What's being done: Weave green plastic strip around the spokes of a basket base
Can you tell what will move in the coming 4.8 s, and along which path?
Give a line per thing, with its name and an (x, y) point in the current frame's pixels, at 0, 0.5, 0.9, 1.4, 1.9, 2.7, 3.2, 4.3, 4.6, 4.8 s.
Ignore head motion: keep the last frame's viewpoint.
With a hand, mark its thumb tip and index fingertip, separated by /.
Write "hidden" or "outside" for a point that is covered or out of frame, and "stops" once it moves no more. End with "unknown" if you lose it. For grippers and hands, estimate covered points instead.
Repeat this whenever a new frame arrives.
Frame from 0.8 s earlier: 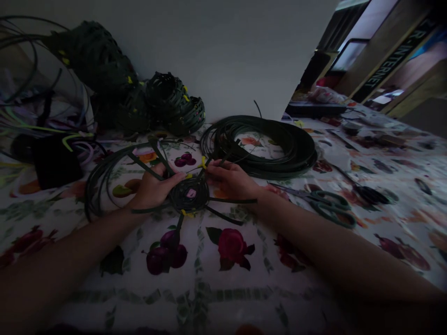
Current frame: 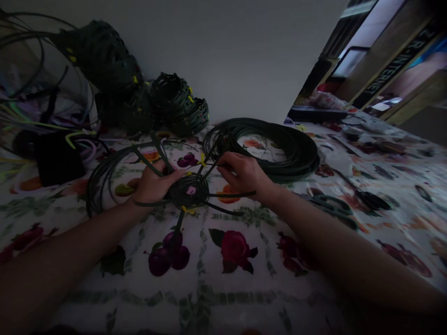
left hand: (186, 169)/(178, 174) (187, 171)/(180, 174) (188, 170)/(181, 173) (189, 172)/(184, 176) (186, 169)/(182, 174) (190, 168)/(188, 177) (190, 175)/(182, 176) (195, 172)/(192, 172) (193, 171)/(192, 169) (190, 170)/(190, 168)
right hand: (221, 170)/(220, 169) (216, 172)/(209, 171) (211, 168)/(213, 173) (208, 180)/(209, 187) (213, 178)/(212, 176) (217, 177)/(207, 178) (218, 175)/(208, 175) (215, 173)/(206, 172) stops

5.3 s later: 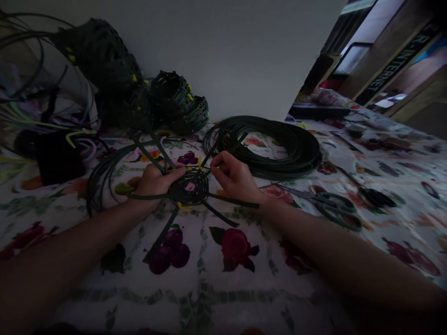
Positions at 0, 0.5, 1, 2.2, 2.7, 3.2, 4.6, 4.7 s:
green woven basket base with spokes: (190, 187) (188, 185) (186, 181) (195, 180) (191, 184) (211, 187) (195, 217) (195, 215)
left hand: (189, 167)/(186, 166) (189, 164)/(185, 164) (182, 156)/(180, 161) (187, 164)/(185, 162) (192, 170)/(187, 168) (179, 179)/(193, 168) (201, 190)/(197, 192) (201, 188)/(196, 191)
right hand: (213, 170)/(214, 170) (211, 169)/(214, 173) (207, 168)/(214, 171) (212, 166)/(219, 174) (208, 169)/(218, 178) (224, 165)/(237, 172) (207, 186)/(211, 194) (207, 185)/(210, 191)

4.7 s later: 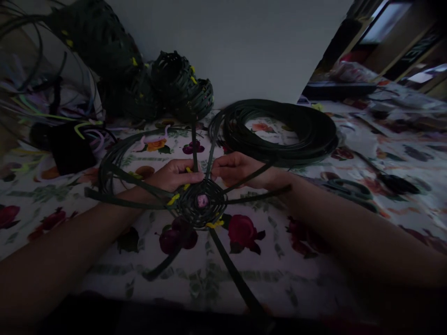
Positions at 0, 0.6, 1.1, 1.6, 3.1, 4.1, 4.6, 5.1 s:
green woven basket base with spokes: (202, 202) (205, 197) (205, 194) (199, 202) (195, 173) (205, 181) (210, 176) (217, 167)
left hand: (206, 175)/(202, 179) (208, 175)/(203, 176) (207, 172)/(200, 172) (209, 177)/(198, 179) (184, 151)/(181, 159) (193, 153)/(187, 162) (197, 156)/(193, 156) (201, 165)/(201, 163)
right hand: (213, 172)/(216, 178) (217, 170)/(213, 168) (215, 174)/(211, 170) (212, 176)/(215, 178) (212, 156)/(213, 163) (212, 158)/(220, 165) (215, 152)/(227, 162) (223, 143)/(232, 154)

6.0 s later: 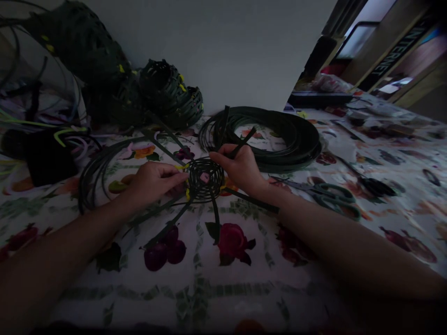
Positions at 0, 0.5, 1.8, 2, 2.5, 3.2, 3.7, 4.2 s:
green woven basket base with spokes: (205, 178) (206, 174) (213, 167) (216, 175) (213, 195) (214, 158) (213, 161) (212, 162)
left hand: (191, 174)/(184, 185) (192, 181)/(193, 181) (181, 166)/(177, 156) (187, 183)/(195, 176) (200, 212)/(206, 215) (194, 175)/(192, 172) (197, 180)/(195, 181) (194, 183)/(193, 184)
right hand: (210, 154)/(218, 164) (214, 149)/(221, 161) (208, 159)/(211, 163) (207, 162)/(212, 166) (206, 173)/(218, 178) (231, 129)/(241, 147) (227, 132)/(240, 151) (227, 131)/(242, 151)

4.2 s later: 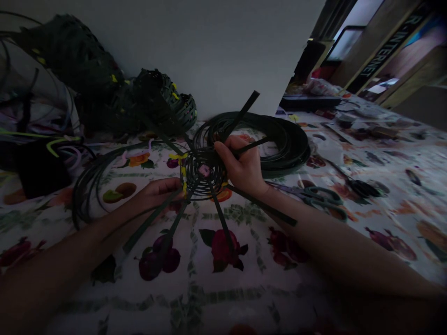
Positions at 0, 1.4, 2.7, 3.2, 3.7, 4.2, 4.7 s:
left hand: (187, 192)/(186, 192) (189, 193)/(183, 197) (185, 194)/(182, 195) (186, 190)/(175, 192) (182, 187)/(177, 177) (181, 188)/(180, 185) (180, 191)/(177, 200)

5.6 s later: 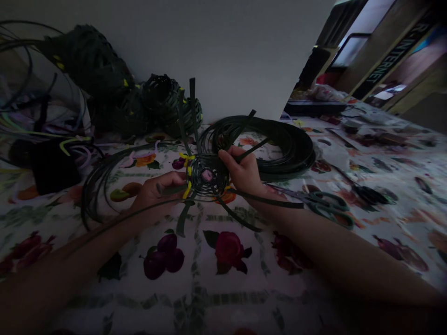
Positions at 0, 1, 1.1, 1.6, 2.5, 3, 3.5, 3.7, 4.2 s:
green woven basket base with spokes: (207, 176) (211, 172) (210, 172) (207, 178) (206, 178) (205, 179) (206, 179) (208, 178) (204, 187)
left hand: (197, 192)/(188, 194) (194, 194)/(185, 184) (192, 193)/(188, 184) (194, 196)/(188, 194) (186, 191)/(183, 192) (175, 176)/(168, 177) (174, 171)/(174, 171) (186, 186)/(186, 187) (191, 193)/(191, 188)
right hand: (219, 151)/(232, 165) (223, 149)/(235, 163) (223, 148)/(234, 162) (217, 152)/(230, 165) (217, 152)/(228, 166) (216, 153)/(228, 167) (216, 154)/(228, 168) (218, 153)/(231, 167) (211, 163)/(221, 173)

